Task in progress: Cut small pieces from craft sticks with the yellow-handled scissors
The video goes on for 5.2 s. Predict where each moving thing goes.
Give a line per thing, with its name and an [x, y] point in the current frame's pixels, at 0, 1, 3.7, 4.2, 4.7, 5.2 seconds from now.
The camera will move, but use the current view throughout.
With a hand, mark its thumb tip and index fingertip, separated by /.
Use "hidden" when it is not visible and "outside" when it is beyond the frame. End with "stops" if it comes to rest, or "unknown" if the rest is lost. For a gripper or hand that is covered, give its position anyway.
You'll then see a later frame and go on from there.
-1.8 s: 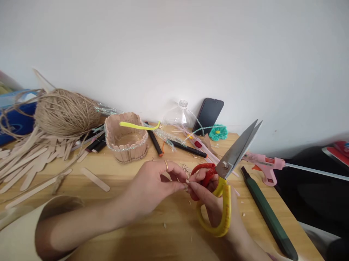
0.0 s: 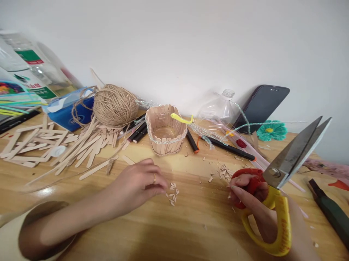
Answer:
yellow-handled scissors: [273, 183] [328, 183] hidden hidden [281, 175] [275, 177]
long thin craft stick: [98, 167] [98, 167] [103, 163] [99, 149] [100, 154] [101, 158]
left hand: [166, 188]/[167, 194] outside/[239, 251] [93, 163]/[99, 168] [87, 151]/[101, 150] [110, 152]/[119, 147] [154, 137]/[154, 135]
right hand: [228, 185]/[235, 187] [259, 177]/[265, 181] unknown

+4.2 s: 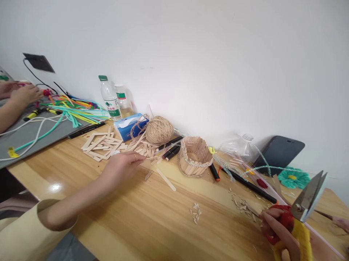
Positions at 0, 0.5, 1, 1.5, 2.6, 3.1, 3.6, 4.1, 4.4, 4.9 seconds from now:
yellow-handled scissors: hidden [296, 217] [294, 221] [296, 222] hidden hidden hidden [259, 194] [276, 202] [290, 217]
craft stick basket: [195, 156] [195, 156] [194, 154] [197, 118] [227, 180] [227, 180] [227, 180] [219, 162] stops
long thin craft stick: [147, 159] [146, 163] [146, 167] [145, 170] stops
short craft stick piece: hidden hidden hidden hidden hidden hidden hidden [211, 167] [227, 171] [245, 211]
left hand: [142, 159]/[146, 161] [153, 163]/[157, 161] [188, 160]/[187, 159] [192, 126]/[191, 118] [188, 151]/[190, 154] [184, 150]/[184, 153] [174, 155]/[173, 161] [209, 166]/[210, 169] [228, 171]/[225, 173] [245, 207]/[236, 206]

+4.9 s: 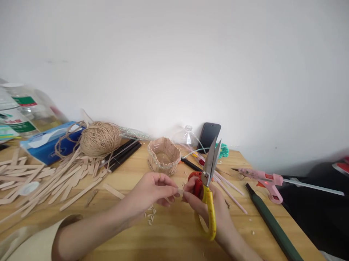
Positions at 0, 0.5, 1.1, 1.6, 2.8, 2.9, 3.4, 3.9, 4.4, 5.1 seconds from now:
yellow-handled scissors: [207, 183] [204, 184] [202, 184] [196, 190] [198, 186] [197, 184] [198, 185] [198, 186] [196, 189] [196, 192]
short craft stick piece: [181, 192] [179, 192] [178, 192] [174, 194] [174, 195] [175, 195] [175, 190] [175, 193] [177, 195] [167, 172]
left hand: [180, 189]/[175, 191] [177, 190]/[174, 186] [174, 194]/[177, 190] [167, 195]/[169, 201] [170, 182]/[166, 190] [172, 192]/[172, 191] [175, 191]/[172, 194] [176, 196]/[173, 193] [177, 195]/[175, 193] [169, 174]/[164, 171]
right hand: [182, 192]/[188, 193] [181, 192]/[187, 192] [178, 193]/[185, 191] [175, 196]/[182, 194] [175, 196]/[181, 193] [175, 196]/[181, 194] [176, 193]/[180, 193] [175, 194]/[183, 193] [174, 198]/[181, 197] [184, 196]/[193, 194]

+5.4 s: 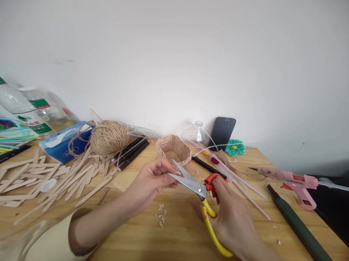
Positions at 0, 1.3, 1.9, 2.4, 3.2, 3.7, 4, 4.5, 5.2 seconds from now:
yellow-handled scissors: [202, 193] [200, 196] [199, 197] [203, 195] [202, 196] [206, 190] [202, 190] [202, 194] [198, 200]
short craft stick piece: [178, 175] [177, 177] [176, 178] [174, 175] [174, 177] [175, 168] [174, 167] [177, 172] [180, 177]
left hand: [179, 176]/[173, 173] [181, 181]/[173, 178] [179, 181]/[174, 176] [177, 178]/[173, 171] [175, 177]/[172, 172] [177, 169]/[172, 168] [177, 166]/[173, 165] [179, 169]/[174, 170] [185, 181]/[178, 180]
right hand: [195, 198]/[207, 195] [195, 201]/[207, 202] [196, 201]/[211, 208] [197, 202]/[212, 202] [195, 204]/[218, 212] [205, 206]/[207, 214] [204, 207]/[204, 217] [202, 213]/[202, 219] [187, 214]/[194, 216]

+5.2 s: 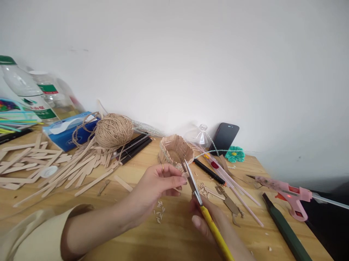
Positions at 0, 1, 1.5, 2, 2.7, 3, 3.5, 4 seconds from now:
yellow-handled scissors: [199, 200] [199, 202] [199, 202] [198, 202] [199, 205] [200, 205] [198, 204] [199, 208]
short craft stick piece: [185, 176] [185, 177] [184, 177] [185, 178] [186, 180] [186, 180] [185, 182] [187, 186]
left hand: [190, 181]/[183, 179] [188, 177]/[186, 181] [183, 172]/[186, 181] [188, 179]/[186, 182] [188, 181]/[188, 182] [188, 182]/[189, 183] [187, 184]/[187, 187] [189, 188]/[187, 191]
right hand: [190, 213]/[193, 216] [193, 217]/[191, 216] [193, 219]/[198, 222] [191, 216]/[198, 223] [189, 217]/[197, 225] [188, 220]/[202, 228] [191, 223]/[192, 222] [187, 221]/[200, 228]

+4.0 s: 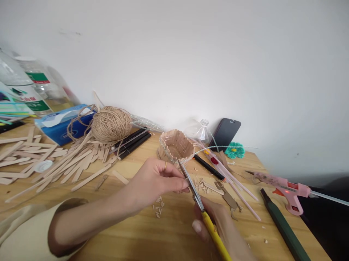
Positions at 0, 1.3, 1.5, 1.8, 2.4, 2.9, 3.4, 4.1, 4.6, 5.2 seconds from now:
yellow-handled scissors: [200, 204] [219, 203] [220, 202] [223, 203] [225, 206] [227, 205] [224, 206] [220, 204] [220, 198] [217, 200]
short craft stick piece: [188, 182] [191, 206] [191, 206] [193, 204] [193, 204] [193, 205] [192, 206] [191, 208] [190, 201] [192, 203]
left hand: [190, 184]/[188, 187] [190, 209]/[187, 212] [191, 210]/[188, 210] [194, 205]/[191, 207] [194, 204]/[190, 207] [193, 205]/[189, 207] [191, 202]/[190, 206] [195, 205]/[192, 203] [189, 201]/[188, 198] [195, 205]/[190, 199]
right hand: [187, 216]/[200, 223] [191, 209]/[198, 208] [190, 207]/[199, 208] [194, 205]/[201, 208] [192, 207]/[198, 207] [193, 208]/[200, 212] [192, 211]/[200, 212] [193, 212]/[199, 212] [194, 203]/[200, 206] [193, 206]/[198, 206]

